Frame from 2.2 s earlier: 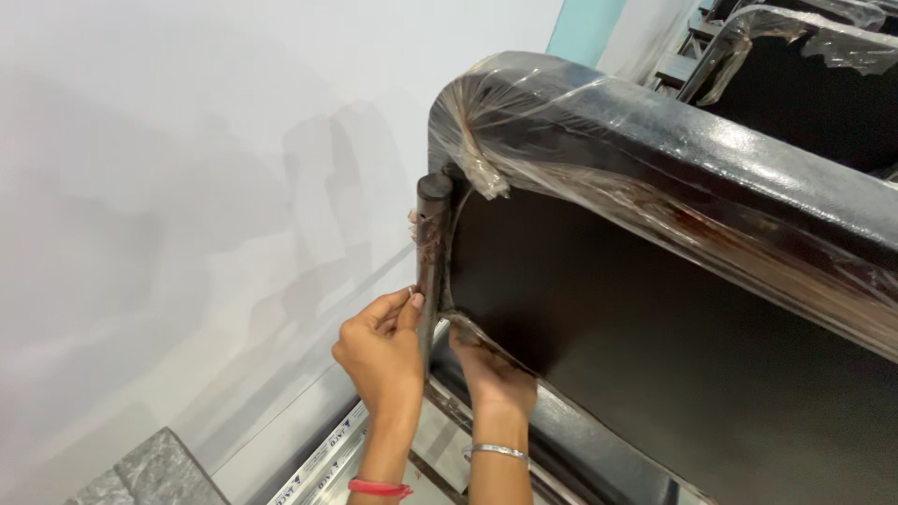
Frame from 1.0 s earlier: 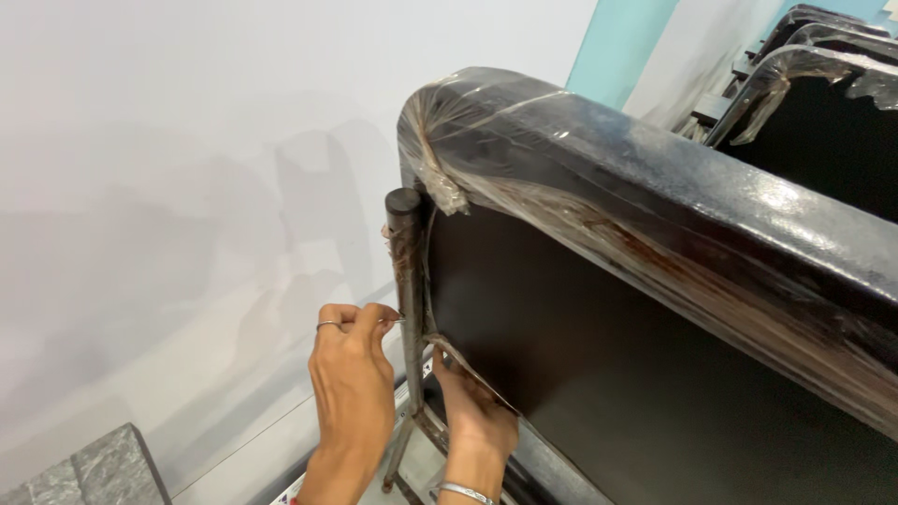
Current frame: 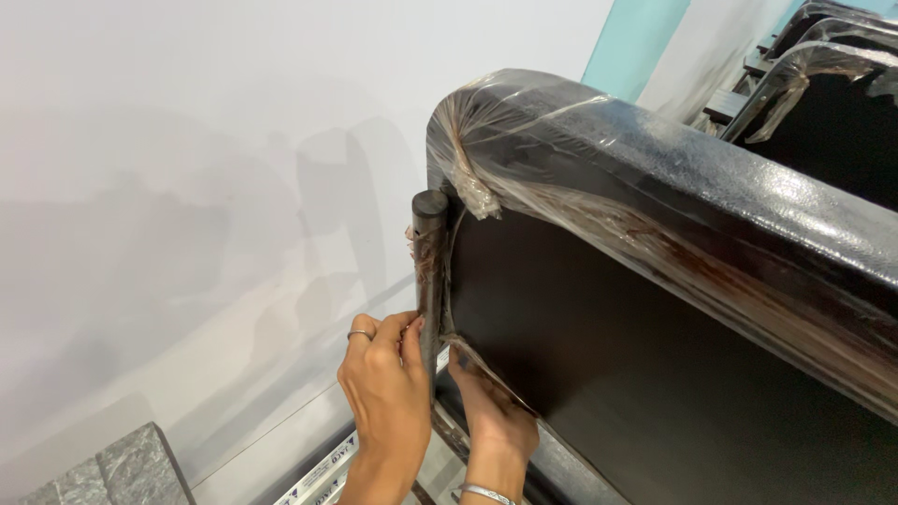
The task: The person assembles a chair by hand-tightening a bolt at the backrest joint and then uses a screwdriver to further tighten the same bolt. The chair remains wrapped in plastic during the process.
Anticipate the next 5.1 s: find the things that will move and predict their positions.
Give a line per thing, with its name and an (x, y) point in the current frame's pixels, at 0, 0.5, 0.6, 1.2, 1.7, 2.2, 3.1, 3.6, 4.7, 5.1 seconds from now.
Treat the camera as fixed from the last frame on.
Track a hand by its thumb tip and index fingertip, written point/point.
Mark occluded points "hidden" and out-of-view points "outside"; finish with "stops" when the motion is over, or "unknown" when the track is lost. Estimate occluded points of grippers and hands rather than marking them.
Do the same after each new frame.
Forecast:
small silver bolt: (418, 317) (417, 330) (418, 329) (419, 327) (425, 321) (425, 335) (431, 323) (429, 324) (451, 330) (454, 331)
left hand: (411, 325)/(413, 318) (420, 334)/(415, 318) (423, 336)/(415, 316) (421, 334)/(407, 323) (418, 327)/(418, 327) (422, 339)/(423, 329) (431, 326)/(426, 330) (424, 330)/(416, 320) (448, 338)/(442, 330) (452, 334)/(446, 331)
right hand: (520, 392)/(511, 348) (525, 389)/(515, 345) (524, 389)/(515, 346) (526, 387)/(522, 344) (530, 381)/(516, 339) (537, 379)/(530, 342) (533, 383)/(524, 344) (532, 381)/(525, 343) (530, 393)/(531, 366) (526, 393)/(523, 370)

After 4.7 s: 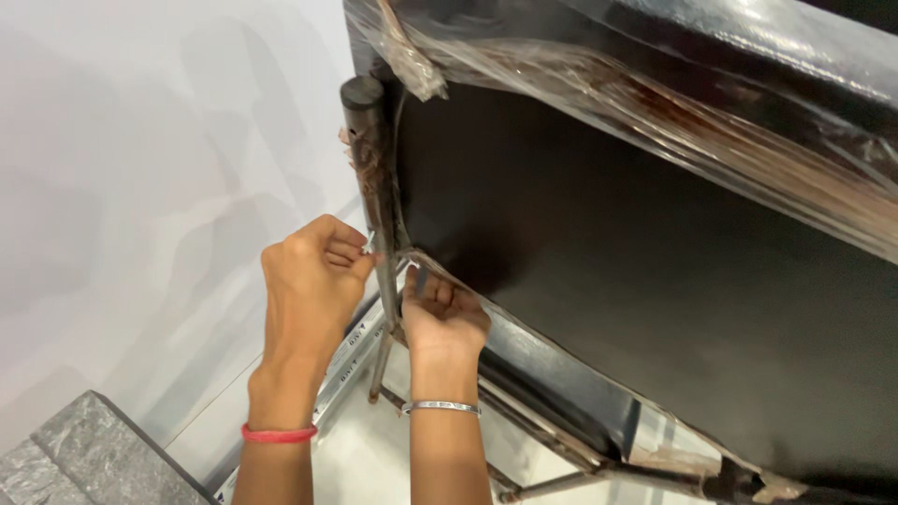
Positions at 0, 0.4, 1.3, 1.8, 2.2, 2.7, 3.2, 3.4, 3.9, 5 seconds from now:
small silver bolt: (369, 241) (371, 241) (347, 233) (346, 244) (347, 249) (347, 243) (352, 240) stops
left hand: (367, 250)/(360, 243) (370, 244)/(363, 243) (349, 234)/(351, 261) (346, 243)/(349, 260) (359, 251)/(343, 250) (346, 255)/(331, 242) (367, 249)/(332, 229) (366, 247)/(352, 251) (354, 247)/(349, 242) (345, 239)/(354, 243)
right hand: (467, 291)/(464, 265) (462, 291)/(456, 270) (447, 290)/(437, 267) stops

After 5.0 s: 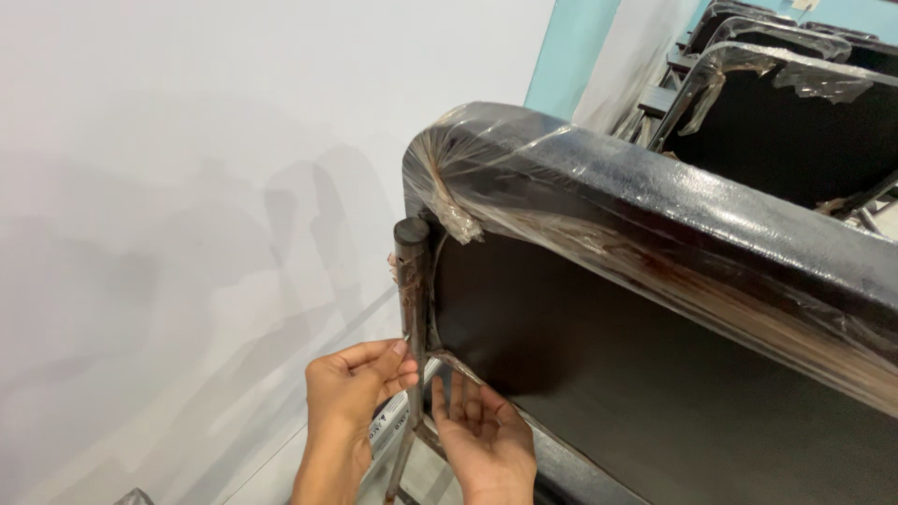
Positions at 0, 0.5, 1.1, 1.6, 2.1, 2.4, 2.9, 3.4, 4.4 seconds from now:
left hand: (400, 342)/(406, 345) (399, 345)/(401, 340) (421, 348)/(401, 345) (397, 353)/(393, 343) (403, 357)/(387, 336) (387, 329)/(405, 352) (412, 355)/(380, 329) (403, 337)/(410, 343) (395, 349)/(399, 349)

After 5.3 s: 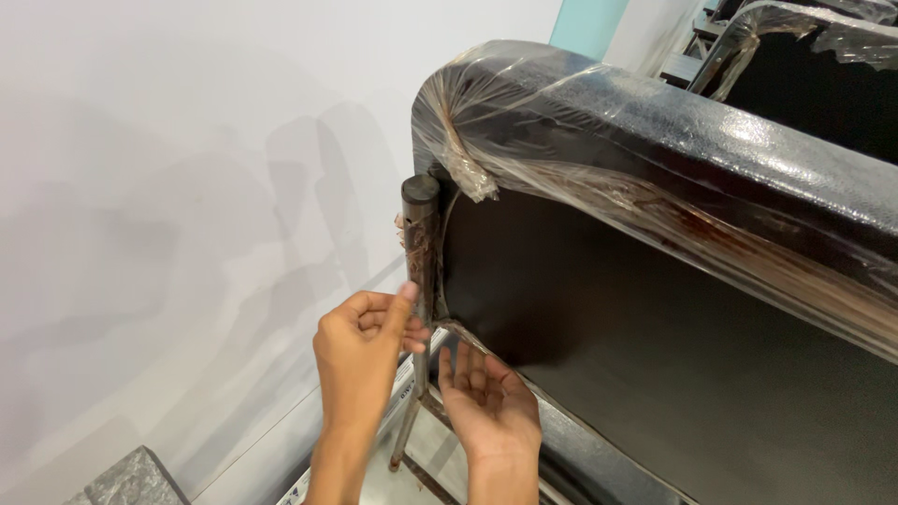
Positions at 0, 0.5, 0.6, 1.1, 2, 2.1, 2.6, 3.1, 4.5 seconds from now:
left hand: (410, 290)/(411, 312) (400, 315)/(404, 300) (400, 313)/(404, 297) (407, 317)/(410, 310) (418, 315)/(398, 295) (416, 316)/(405, 297) (387, 298)/(409, 303) (386, 297)/(404, 309) (381, 297)/(391, 307)
right hand: (492, 367)/(484, 342) (489, 368)/(482, 343) (490, 368)/(483, 343) (491, 368)/(483, 345) (437, 352)/(442, 343) (414, 333)/(426, 337) (400, 312)/(412, 317) (405, 311)/(400, 319) (409, 308)/(374, 331)

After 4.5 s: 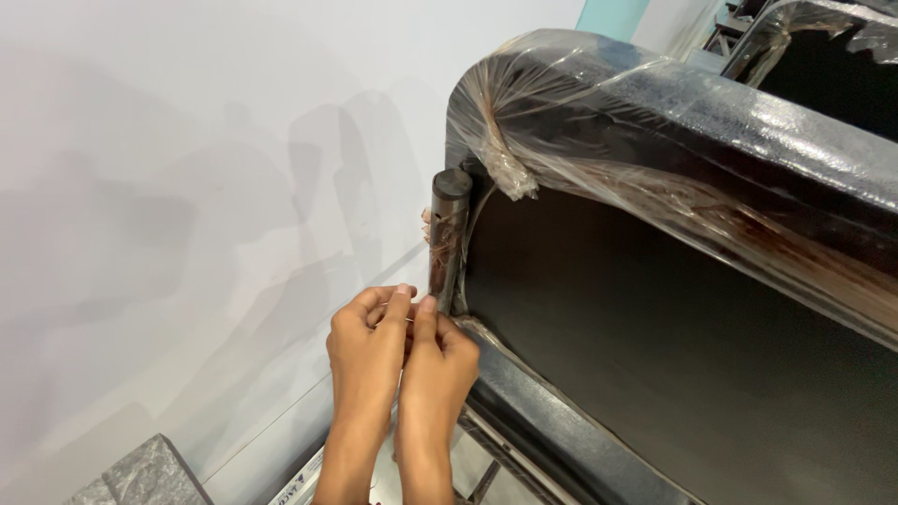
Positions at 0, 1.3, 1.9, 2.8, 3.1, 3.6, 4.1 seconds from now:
left hand: (401, 291)/(410, 302) (419, 323)/(420, 307) (419, 304)/(412, 322) (425, 305)/(422, 308) (415, 294)/(417, 305) (418, 304)/(418, 306) (415, 309)/(417, 295)
right hand: (429, 303)/(392, 325) (446, 306)/(430, 306) (462, 322)/(441, 319) (458, 332)/(434, 324) (458, 330)/(433, 329) (449, 330)/(427, 326) (452, 331)/(425, 327)

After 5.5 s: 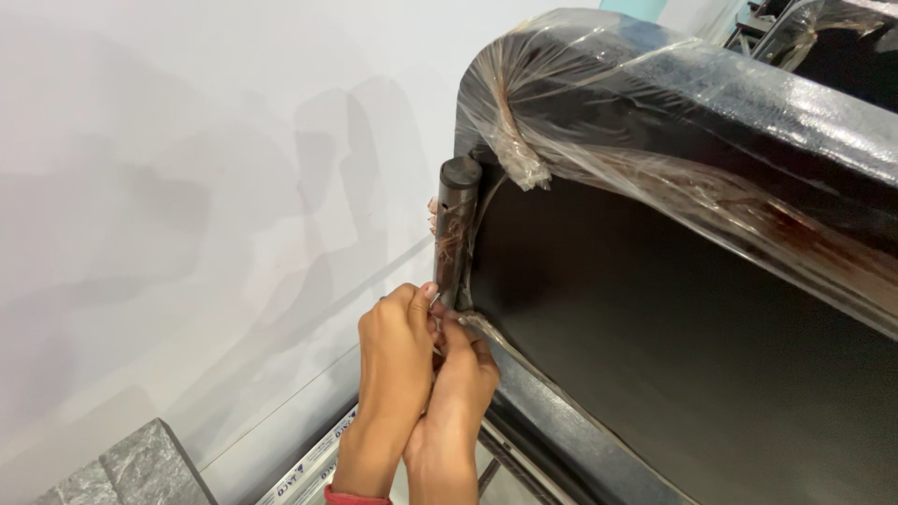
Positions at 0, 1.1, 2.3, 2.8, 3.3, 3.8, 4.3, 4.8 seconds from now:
small silver bolt: (435, 297) (438, 301) hidden (446, 319) (446, 322) (446, 316) (441, 310) (447, 302)
left hand: (430, 284)/(434, 320) (400, 274)/(409, 295) (441, 299)/(439, 305) (438, 315)/(435, 303) (440, 317)/(453, 333) (431, 311)/(438, 338) (424, 307)/(445, 341) (399, 284)/(397, 323)
right hand: (450, 316)/(432, 311) (426, 299)/(429, 307) (432, 305)/(432, 325) (430, 352)/(443, 349) (430, 342)/(452, 340) (440, 341)/(456, 325) (454, 300)/(432, 327) (432, 308)/(432, 311)

